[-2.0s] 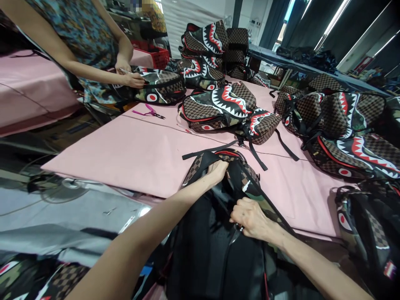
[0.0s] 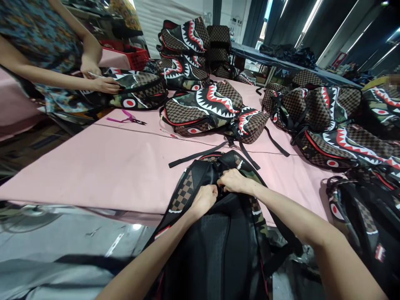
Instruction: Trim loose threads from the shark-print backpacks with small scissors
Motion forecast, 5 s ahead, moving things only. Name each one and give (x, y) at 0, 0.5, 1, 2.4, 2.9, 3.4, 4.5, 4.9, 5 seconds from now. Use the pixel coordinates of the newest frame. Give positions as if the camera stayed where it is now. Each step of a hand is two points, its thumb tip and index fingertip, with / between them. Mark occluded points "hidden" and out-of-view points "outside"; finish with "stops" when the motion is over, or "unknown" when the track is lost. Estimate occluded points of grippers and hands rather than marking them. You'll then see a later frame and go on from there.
checkered camo shark-print backpack: (216, 232) (216, 241) (206, 244) (193, 267) (191, 216) (200, 207) (202, 205) (194, 216) (196, 216)
small black thread scissors: hidden hidden (255, 272) hidden outside hidden (218, 285) (259, 258) (262, 257)
left hand: (213, 194)/(218, 198) (208, 208)/(203, 205) outside outside (198, 158)/(184, 154) (201, 193)/(201, 183) (184, 279)/(189, 261) (165, 293)/(162, 279) (186, 273)/(179, 269)
right hand: (225, 190)/(222, 186) (233, 196)/(230, 189) (252, 293)/(244, 265) outside/(229, 298) outside/(370, 261) (254, 244)/(249, 245) (222, 273)/(213, 270) (253, 262)/(255, 247) (257, 261)/(259, 248)

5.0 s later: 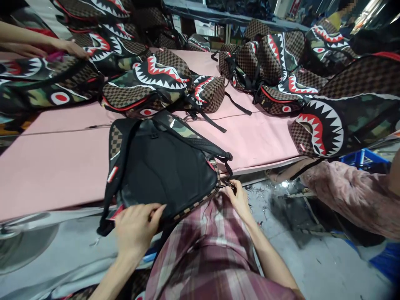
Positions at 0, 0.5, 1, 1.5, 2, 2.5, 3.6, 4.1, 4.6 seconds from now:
checkered camo shark-print backpack: (161, 171) (168, 173) (172, 172) (160, 172) (139, 173) (141, 173) (127, 175) (107, 182) (136, 190)
small black thread scissors: (230, 186) (227, 185) (227, 185) (224, 173) (213, 162) (139, 174) (151, 159) (213, 140) (206, 183)
left hand: (163, 207)/(159, 209) (216, 180)/(215, 178) (220, 178)/(221, 180) (124, 221)/(129, 237) (116, 210)/(123, 222) (121, 179)/(124, 173) (89, 188)/(109, 194) (82, 203)/(98, 205) (175, 211)/(175, 216)
right hand: (226, 188)/(228, 182) (225, 185)/(224, 183) (226, 185)/(225, 184) (221, 175)/(224, 170) (209, 163)/(214, 163) (143, 174)/(145, 170) (150, 160)/(156, 150) (199, 149)/(206, 148) (201, 186)/(204, 181)

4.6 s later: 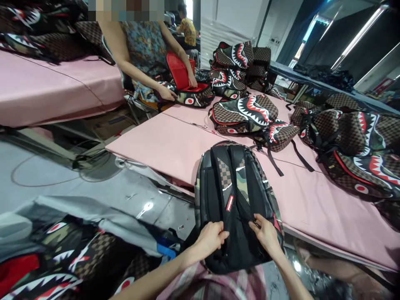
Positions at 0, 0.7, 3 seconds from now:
checkered camo shark-print backpack: (236, 207) (238, 204) (150, 133)
checkered camo shark-print backpack: (382, 234) (382, 234) (257, 101)
small black thread scissors: (255, 222) (254, 224) (287, 202)
left hand: (225, 233)/(223, 239) (210, 185)/(205, 174) (265, 125)/(262, 114)
right hand: (251, 222)/(252, 217) (252, 222)/(251, 218) (287, 202)/(286, 200)

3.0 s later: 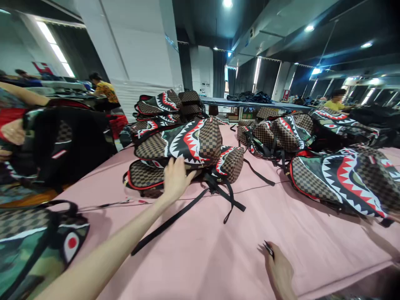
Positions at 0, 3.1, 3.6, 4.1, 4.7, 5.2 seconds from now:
checkered camo shark-print backpack: (181, 143) (192, 215) hidden outside outside outside
small black thread scissors: (269, 249) (299, 279) outside outside outside outside
right hand: (268, 250)/(268, 244) (288, 287)/outside outside outside outside outside

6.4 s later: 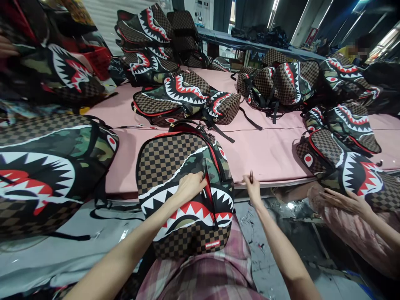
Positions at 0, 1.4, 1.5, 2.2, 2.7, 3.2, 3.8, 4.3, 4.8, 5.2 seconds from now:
checkered camo shark-print backpack: (186, 192) hidden hidden (187, 186) (182, 195) (181, 201) (187, 194) (191, 190) (186, 193) (174, 203)
small black thread scissors: (251, 178) (239, 167) (239, 167) (239, 167) (239, 167) hidden hidden (246, 166) (255, 147) (177, 160)

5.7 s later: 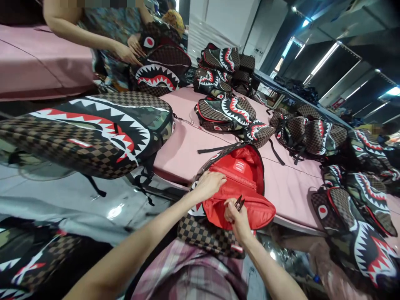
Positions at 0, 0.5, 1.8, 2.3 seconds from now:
checkered camo shark-print backpack: (228, 200) (232, 211) (225, 206) (224, 204)
small black thread scissors: (239, 203) hidden (240, 186) (240, 186)
left hand: (224, 178)/(224, 179) (233, 222)/(227, 219) (213, 197)/(213, 195) (212, 196)/(210, 200)
right hand: (229, 202)/(226, 206) (255, 189)/(246, 180) (247, 187)/(243, 186) (247, 188)/(243, 186)

